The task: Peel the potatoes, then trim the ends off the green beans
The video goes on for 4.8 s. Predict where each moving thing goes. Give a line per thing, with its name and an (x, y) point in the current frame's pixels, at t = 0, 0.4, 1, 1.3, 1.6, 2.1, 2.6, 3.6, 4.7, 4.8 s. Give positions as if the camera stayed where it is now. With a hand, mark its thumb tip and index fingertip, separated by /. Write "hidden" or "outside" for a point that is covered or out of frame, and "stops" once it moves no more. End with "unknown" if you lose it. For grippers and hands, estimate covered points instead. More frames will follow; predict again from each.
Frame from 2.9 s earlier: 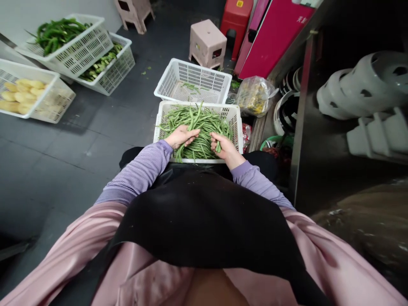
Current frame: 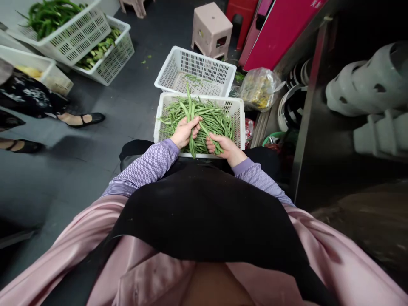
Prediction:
bunch of green beans: (192, 119) (207, 124) (208, 133) (187, 124) (186, 119) (192, 117) (180, 100) (200, 118) (200, 112) (205, 120)
left hand: (209, 114)/(198, 121) (221, 135)/(210, 134) (205, 133)/(198, 131) (202, 99)/(194, 115) (197, 88)/(192, 105) (198, 115)/(195, 123) (194, 103)/(187, 115) (210, 116)/(200, 119) (206, 123)/(199, 124) (203, 126)/(198, 126)
right hand: (200, 131)/(208, 138) (202, 127)/(206, 133) (199, 127)/(210, 134) (199, 130)/(211, 134) (192, 141)/(200, 145) (208, 127)/(217, 135) unknown

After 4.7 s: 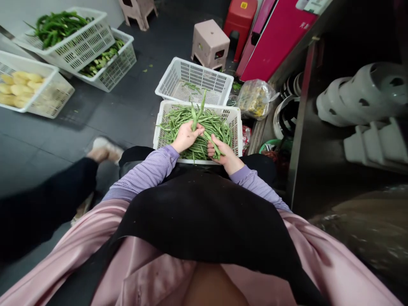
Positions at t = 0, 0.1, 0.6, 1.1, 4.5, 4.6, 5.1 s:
bunch of green beans: (199, 121) (204, 128) (208, 140) (180, 124) (190, 126) (186, 120) (185, 128)
left hand: (205, 131)/(198, 132) (201, 133)/(197, 133) (207, 144)/(200, 144) (197, 121)/(182, 130) (200, 121)/(188, 129) (198, 116)/(187, 127) (192, 96)/(190, 117)
right hand: (202, 130)/(210, 141) (200, 133)/(208, 142) (204, 131)/(211, 135) (221, 77)/(219, 84) (195, 139)/(202, 143) (197, 140)/(203, 143) (191, 148)/(201, 149)

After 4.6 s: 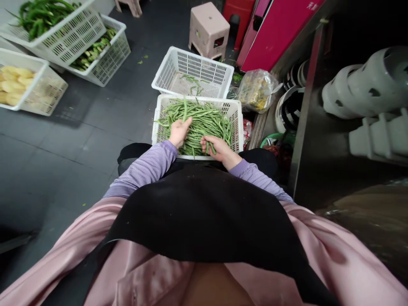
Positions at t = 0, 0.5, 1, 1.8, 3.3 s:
bunch of green beans: (185, 115) (184, 123) (200, 135) (218, 142) hidden
handful of green bean pieces: (210, 148) (207, 144) (212, 148) (219, 142) (216, 150)
left hand: (196, 110)/(186, 122) (190, 89)/(188, 112) (201, 104)/(204, 121) (218, 149)/(210, 150) (184, 130)/(187, 131)
right hand: (197, 135)/(202, 138) (190, 144)/(201, 145) (194, 130)/(202, 140) (210, 126)/(213, 133) (204, 138)/(212, 141)

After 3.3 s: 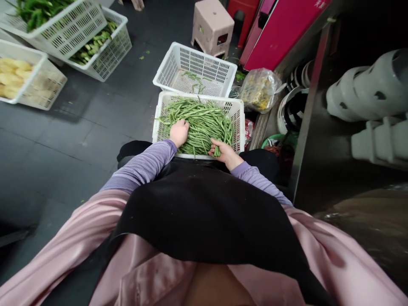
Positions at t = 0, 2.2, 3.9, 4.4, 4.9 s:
handful of green bean pieces: (217, 150) hidden (222, 147) (219, 143) (216, 138)
left hand: (185, 130)/(188, 131) (221, 134)/(205, 139) (188, 137)/(190, 139) (196, 123)/(187, 124) (206, 140)/(201, 140)

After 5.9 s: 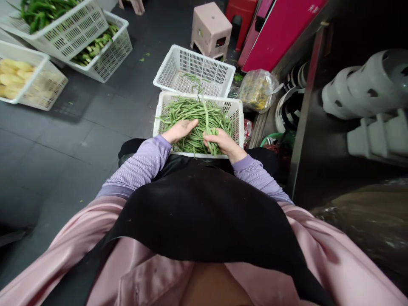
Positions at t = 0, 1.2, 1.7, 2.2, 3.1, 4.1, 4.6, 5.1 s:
handful of green bean pieces: (212, 141) (217, 143) (212, 156) (205, 130) (192, 82) stops
long curved green beans: hidden hidden hidden hidden hidden (159, 98) (163, 89) (178, 93)
left hand: (205, 123)/(198, 130) (213, 131)/(202, 134) (207, 139)/(195, 147) (180, 144)/(181, 146) (208, 138)/(200, 140) (172, 99)/(173, 106) (172, 79)/(175, 96) (197, 88)/(188, 103)
right hand: (196, 134)/(204, 136) (204, 124)/(213, 134) (196, 147)/(200, 149) unknown

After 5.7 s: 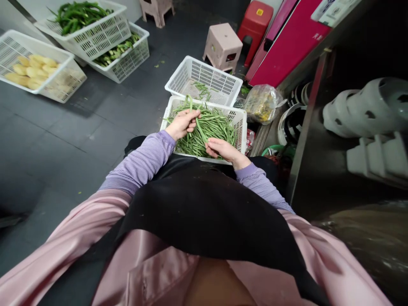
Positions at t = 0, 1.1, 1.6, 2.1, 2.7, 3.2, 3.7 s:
long curved green beans: (196, 119) (203, 136) (208, 137) (208, 143) (194, 118) (202, 125) (211, 132)
left hand: (211, 109)/(195, 115) (211, 130)/(198, 129) (221, 142)/(209, 142) (205, 141)/(204, 142) (206, 89)/(201, 109) (211, 105)/(202, 118) (223, 128)/(211, 132)
right hand: (199, 143)/(207, 148) (196, 132)/(207, 145) (201, 130)/(205, 140) unknown

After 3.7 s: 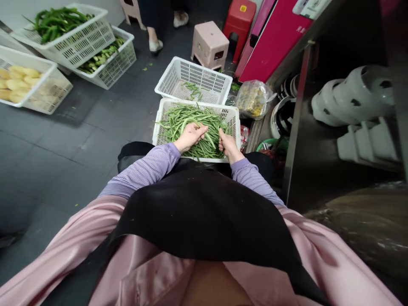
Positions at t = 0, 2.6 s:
left hand: (215, 128)/(204, 132) (208, 135)/(202, 141)
right hand: (210, 123)/(220, 135) (195, 133)/(202, 137)

